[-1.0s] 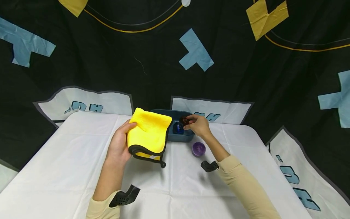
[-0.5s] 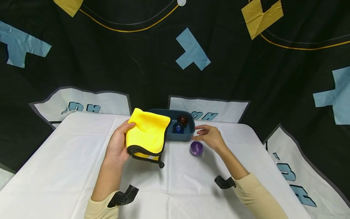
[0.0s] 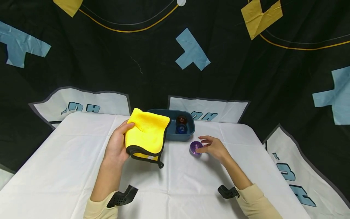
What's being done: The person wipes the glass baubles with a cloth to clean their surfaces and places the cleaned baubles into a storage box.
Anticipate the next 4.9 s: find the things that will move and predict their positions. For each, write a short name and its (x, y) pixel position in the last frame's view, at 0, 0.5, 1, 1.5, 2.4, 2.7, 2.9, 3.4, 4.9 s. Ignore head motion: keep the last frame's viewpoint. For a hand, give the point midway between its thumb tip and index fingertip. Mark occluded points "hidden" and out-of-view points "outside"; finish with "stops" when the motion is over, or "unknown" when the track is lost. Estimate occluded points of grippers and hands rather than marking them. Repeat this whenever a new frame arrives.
yellow cloth with black trim: (147, 134) (147, 135) (149, 135) (155, 138) (157, 143) stops
purple glass bauble: (196, 148) (196, 148) (194, 142) (178, 133) (165, 139) stops
left hand: (135, 119) (135, 119) (137, 120) (148, 123) (154, 126) stops
right hand: (198, 144) (197, 147) (194, 141) (179, 133) (166, 137) (166, 137) (167, 138) (170, 134) (169, 136)

